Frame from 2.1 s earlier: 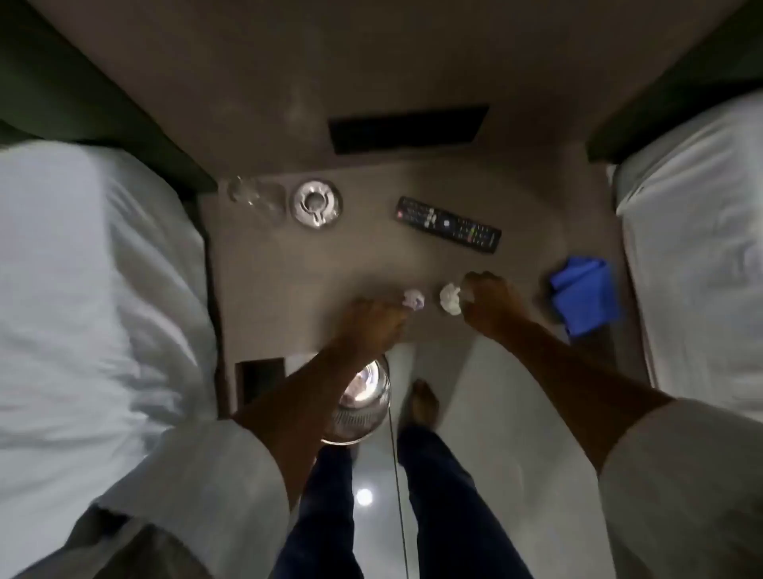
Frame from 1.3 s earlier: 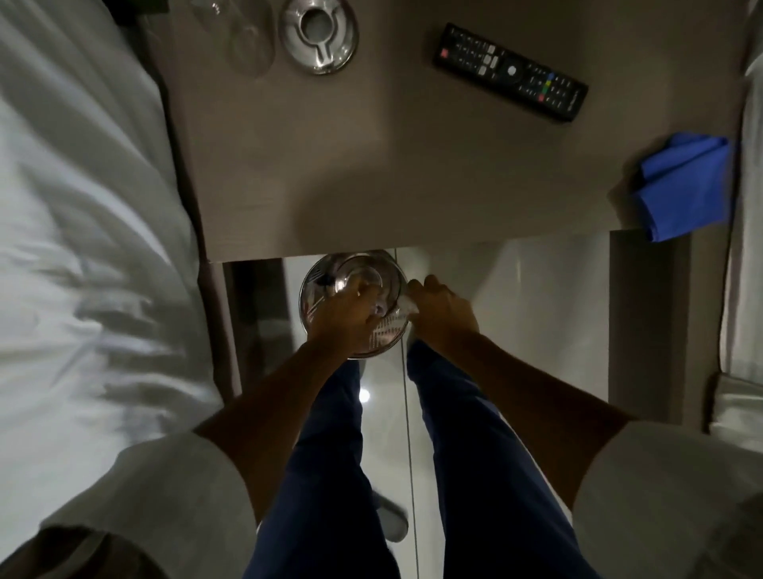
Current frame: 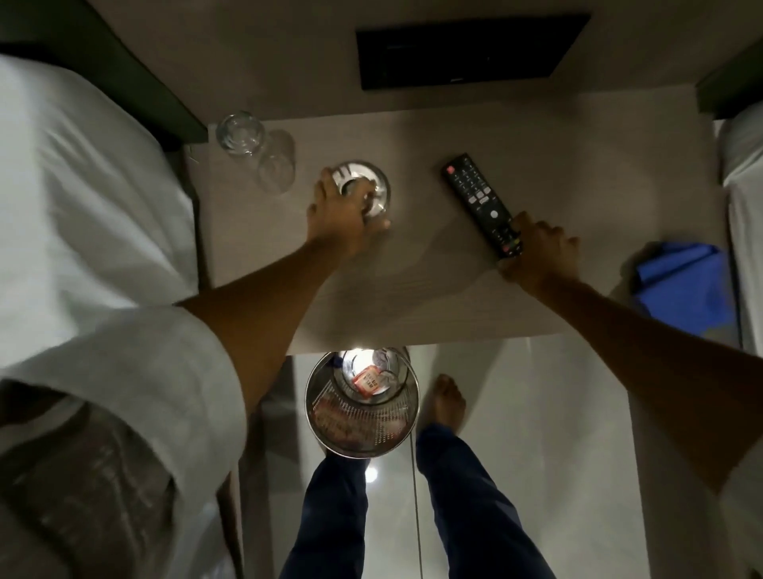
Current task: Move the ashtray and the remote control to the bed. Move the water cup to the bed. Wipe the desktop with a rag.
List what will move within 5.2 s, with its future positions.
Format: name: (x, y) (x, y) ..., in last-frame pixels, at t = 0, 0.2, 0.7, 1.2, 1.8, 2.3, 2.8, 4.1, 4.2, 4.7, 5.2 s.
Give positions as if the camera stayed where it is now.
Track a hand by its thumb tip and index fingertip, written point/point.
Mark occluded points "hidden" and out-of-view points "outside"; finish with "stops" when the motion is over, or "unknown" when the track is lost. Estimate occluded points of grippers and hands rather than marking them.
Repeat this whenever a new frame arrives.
round metal ashtray: (360, 191) (367, 253) outside outside stops
black remote control: (488, 209) (439, 255) outside outside stops
clear drinking glass: (256, 150) (256, 150) (256, 150) (256, 150) (199, 142) outside outside stops
blue rag: (684, 286) (684, 286) (684, 286) (684, 286) (684, 286) (684, 286) (684, 286) (608, 198) (535, 198) (667, 158) (423, 149)
left hand: (387, 221)/(367, 186) (381, 281)/(361, 226) outside outside (45, 185)/(32, 147) outside (247, 316)/(247, 276) (413, 260)/(406, 226) stops
right hand: (506, 267)/(518, 224) (459, 307)/(477, 261) (7, 368)/(0, 322) (8, 269)/(26, 227) (162, 160)/(169, 119) outside (349, 298)/(357, 266) (588, 215)/(624, 187) (521, 221)/(539, 187) (647, 168)/(673, 148) (410, 168)/(417, 137)

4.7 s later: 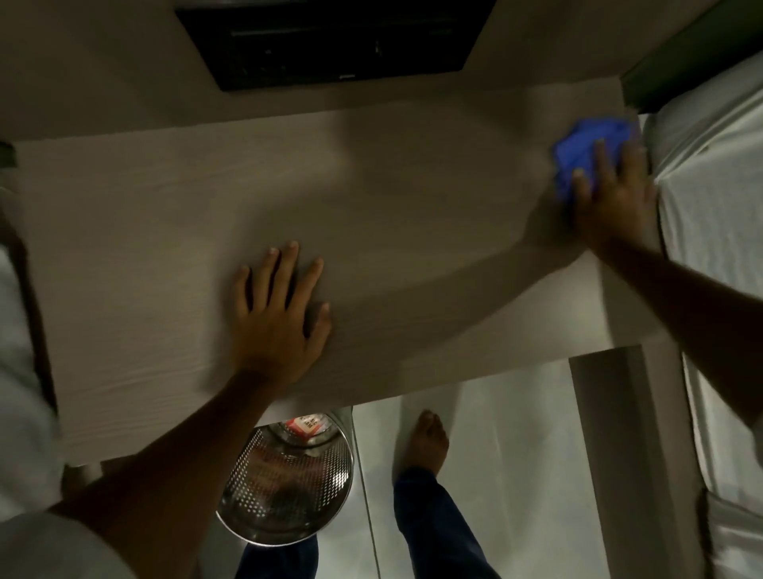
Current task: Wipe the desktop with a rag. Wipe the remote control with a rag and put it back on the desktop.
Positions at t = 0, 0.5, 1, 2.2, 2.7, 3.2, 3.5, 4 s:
black remote control: outside outside outside outside outside outside (24, 529) (156, 404)
blue rag: (597, 161) (285, 171) (60, 273) (403, 371) (46, 567) outside hidden hidden
left hand: (323, 304)/(310, 260) (324, 308)/(308, 264) (133, 408)/(119, 365) (164, 462)/(118, 418) outside outside outside outside/(137, 447)
right hand: (579, 174)/(603, 149) (305, 189)/(311, 148) (168, 277)/(160, 238) (382, 363)/(427, 311) (223, 452)/(192, 388) (152, 462)/(104, 392) (4, 399)/(24, 311) (144, 454)/(58, 372)

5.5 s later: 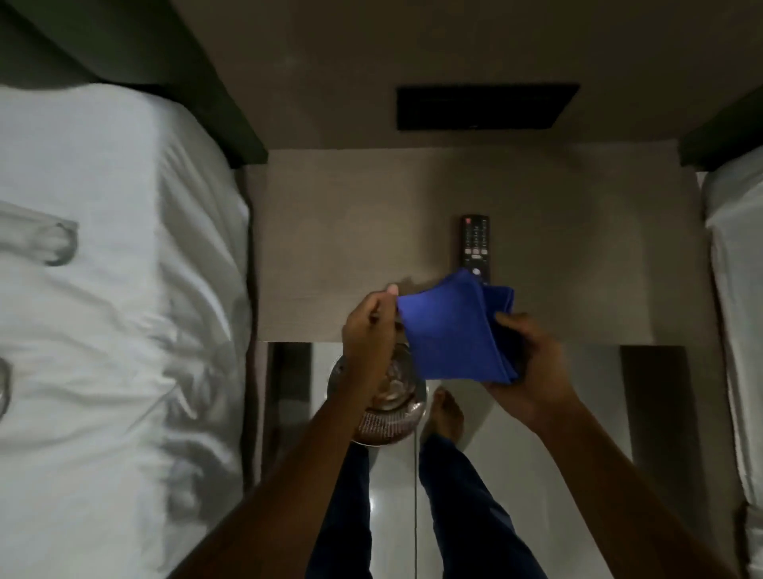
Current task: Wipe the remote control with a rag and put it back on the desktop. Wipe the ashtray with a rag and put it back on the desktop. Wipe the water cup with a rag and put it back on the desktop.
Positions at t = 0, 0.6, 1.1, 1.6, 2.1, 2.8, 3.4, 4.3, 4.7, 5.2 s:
round metal ashtray: (2, 388) (2, 388) (56, 376) (249, 328) (337, 217) (379, 182) stops
clear drinking glass: (32, 235) (32, 235) (32, 235) (32, 235) (32, 235) (32, 235) (28, 245) (160, 356) (196, 295) (263, 288)
blue rag: (458, 331) (124, 327) (2, 344) (257, 302) (364, 284) (368, 264) (186, 292) (162, 313) (269, 314) (277, 240)
left hand: (390, 293)/(403, 305) outside outside/(9, 377) (204, 341)/(227, 333) (318, 228)/(322, 229) (268, 231)/(258, 199) outside (176, 393)/(167, 360) (236, 339)/(204, 283) (288, 345)/(260, 291)
right hand: (494, 315)/(480, 312) (131, 341)/(109, 299) (20, 380)/(1, 316) (263, 344)/(258, 284) (381, 318)/(370, 274) (372, 287)/(376, 250) (207, 310)/(192, 267) (176, 362)/(136, 324) (294, 283)/(267, 289) (309, 279)/(277, 243)

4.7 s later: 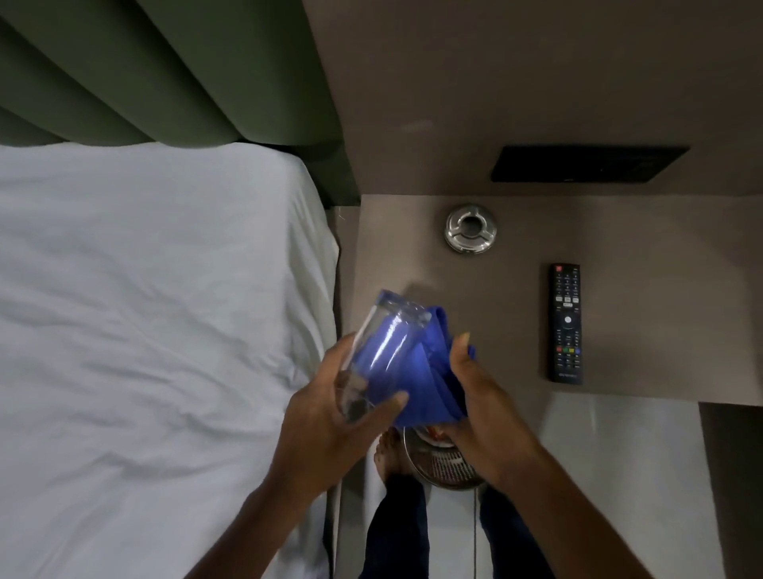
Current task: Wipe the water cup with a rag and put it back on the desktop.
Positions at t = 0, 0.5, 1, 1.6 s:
clear drinking glass: (381, 355) (425, 345) (398, 223) (441, 214)
blue rag: (423, 369) (437, 301) (523, 339) (588, 353)
left hand: (404, 394)/(374, 339) (431, 398)/(401, 343) (419, 247)/(388, 228) (529, 321)/(501, 308)
right hand: (454, 343)/(415, 343) (469, 340)/(434, 303) (541, 338)/(532, 319) (595, 362)/(589, 338)

